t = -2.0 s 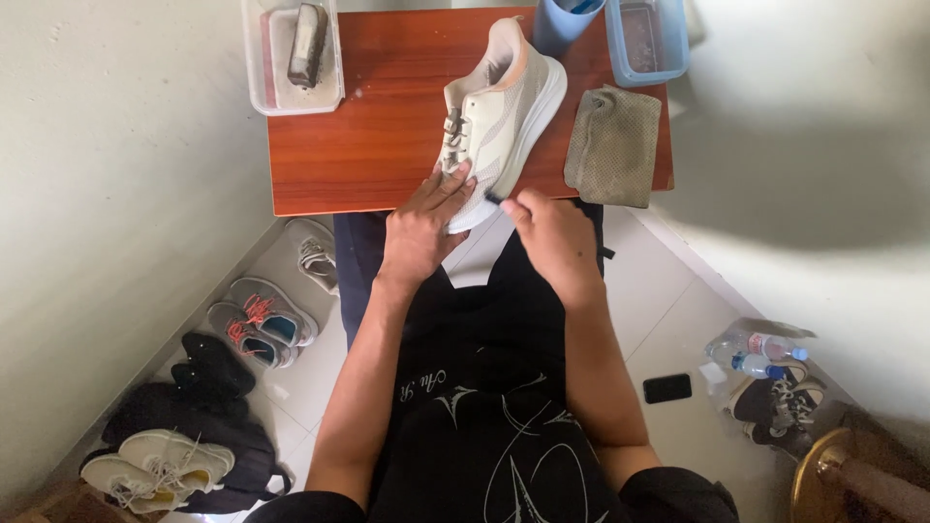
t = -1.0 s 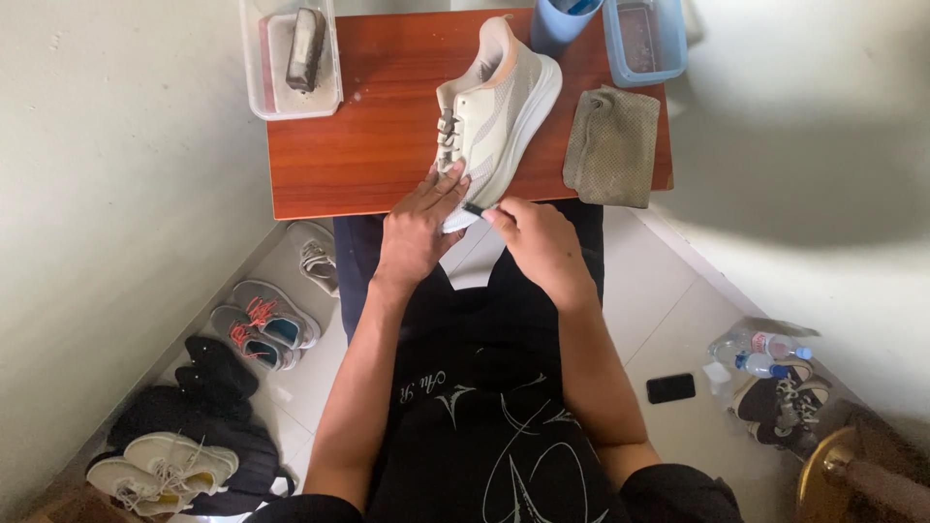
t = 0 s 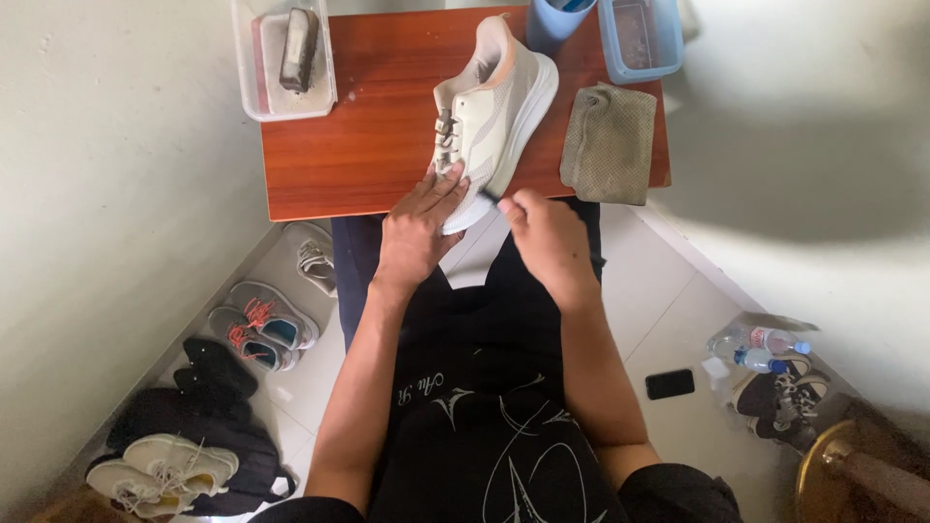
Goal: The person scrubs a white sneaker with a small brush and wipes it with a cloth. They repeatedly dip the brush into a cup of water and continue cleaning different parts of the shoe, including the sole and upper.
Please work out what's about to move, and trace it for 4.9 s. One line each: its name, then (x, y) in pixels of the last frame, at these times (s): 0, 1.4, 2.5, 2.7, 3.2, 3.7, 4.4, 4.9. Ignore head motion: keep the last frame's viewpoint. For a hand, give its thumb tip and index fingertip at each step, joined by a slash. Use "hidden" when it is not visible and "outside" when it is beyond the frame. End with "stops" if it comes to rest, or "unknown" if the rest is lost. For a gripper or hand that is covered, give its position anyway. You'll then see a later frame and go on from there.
small black brush: (497, 199) (490, 206) (491, 201) (504, 178) (500, 174) (528, 151) (529, 154) (496, 160)
left hand: (468, 218)/(471, 184) (465, 220)/(472, 182) (466, 217)/(469, 179) (464, 214)/(464, 177) stops
right hand: (502, 205)/(514, 214) (496, 211)/(506, 215) (496, 199)/(517, 209) (512, 175)/(531, 190) (503, 166)/(521, 177) (534, 155)/(540, 150) (535, 144)/(547, 168) (500, 134)/(515, 161)

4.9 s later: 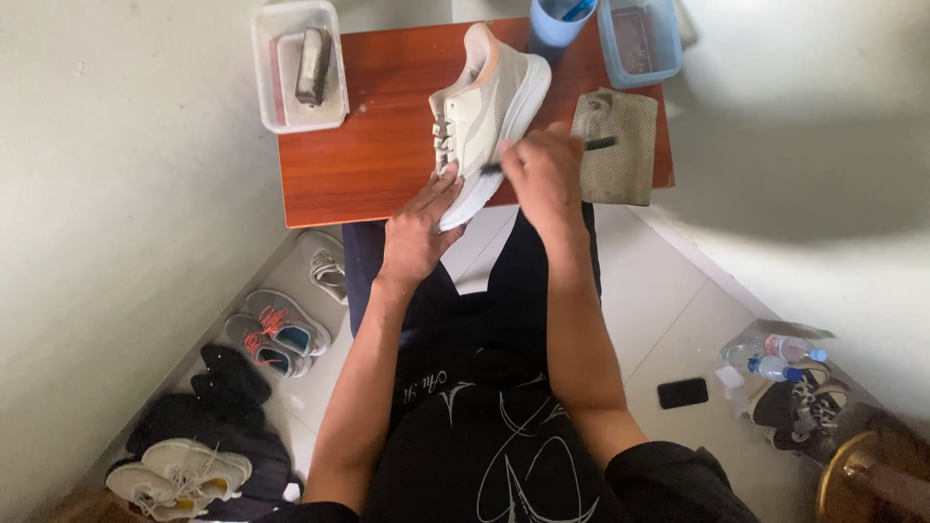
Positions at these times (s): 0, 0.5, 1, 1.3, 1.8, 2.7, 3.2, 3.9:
small black brush: (500, 167) (505, 163) (515, 181) (492, 201) (522, 158) (510, 194) (518, 171) (519, 179)
right hand: (503, 142)/(518, 168) (521, 135)/(523, 167) (518, 170)/(536, 207) (499, 188)/(532, 214) (526, 160)/(537, 166) (517, 192)/(533, 204) (524, 172)/(543, 192) (526, 180)/(547, 199)

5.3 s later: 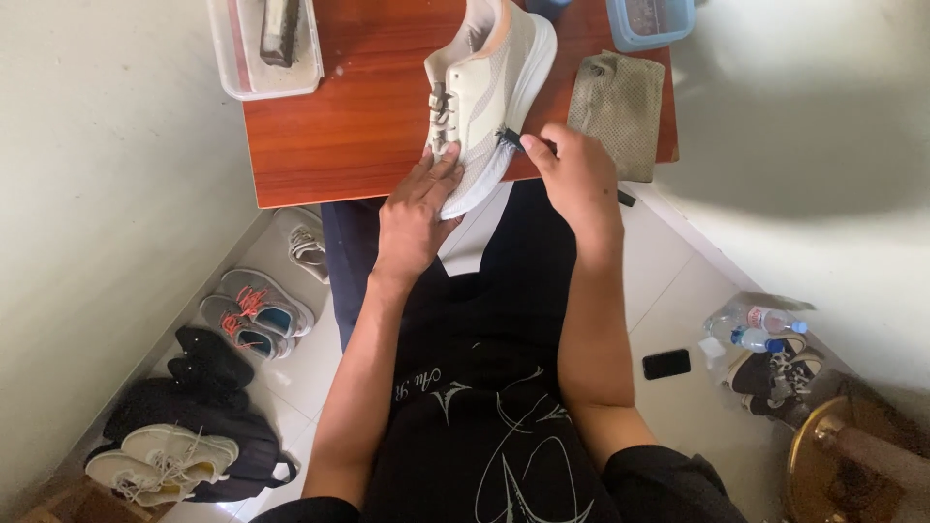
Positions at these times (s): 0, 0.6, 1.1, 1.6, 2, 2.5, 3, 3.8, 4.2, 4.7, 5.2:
small black brush: (519, 141) (499, 171) (510, 154) (468, 196) (489, 181) (511, 161) (509, 173) (515, 170) (486, 197) (523, 148) (494, 186)
right hand: (524, 140)/(543, 157) (508, 167)/(530, 186) (519, 152)/(539, 174) (484, 191)/(504, 213) (497, 176)/(514, 190) (517, 161)/(530, 165) (517, 172)/(531, 185) (525, 171)/(535, 184) (500, 194)/(508, 211) (530, 152)/(537, 158) (504, 182)/(512, 194)

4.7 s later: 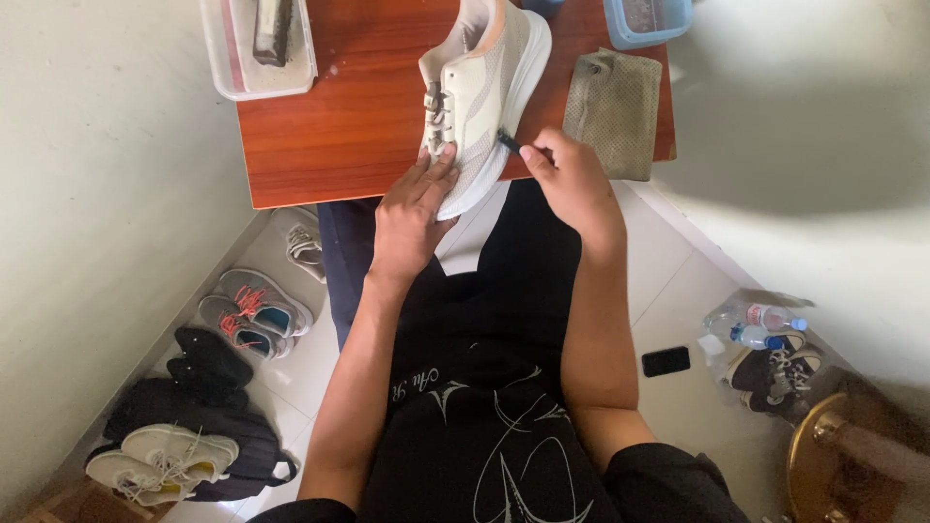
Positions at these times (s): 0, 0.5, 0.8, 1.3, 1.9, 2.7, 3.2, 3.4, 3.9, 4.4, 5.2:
small black brush: (517, 147) (488, 186) (516, 144) (461, 198) (519, 131) (494, 173) (522, 129) (505, 154) (469, 192) (515, 149) (470, 198)
right hand: (525, 151)/(532, 157) (498, 182)/(506, 193) (523, 149)/(533, 155) (477, 191)/(494, 210) (527, 130)/(541, 149) (502, 170)/(516, 181) (525, 132)/(534, 140) (509, 156)/(528, 171) (480, 190)/(497, 209) (520, 153)/(530, 159) (482, 195)/(492, 212)

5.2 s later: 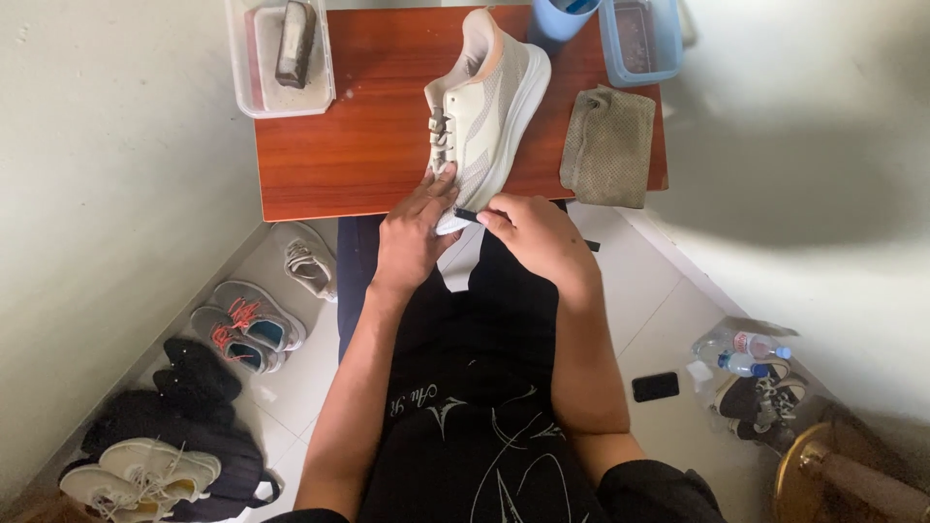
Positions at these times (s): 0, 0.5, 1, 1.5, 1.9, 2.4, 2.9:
small black brush: (475, 216) (518, 180) (494, 210) (498, 198) (517, 172) (494, 207) (515, 178)
right hand: (486, 214)/(495, 231) (527, 180)/(530, 185) (504, 211)/(514, 225) (504, 203)/(514, 206) (522, 178)/(533, 187) (502, 205)/(514, 222) (523, 181)/(538, 200)

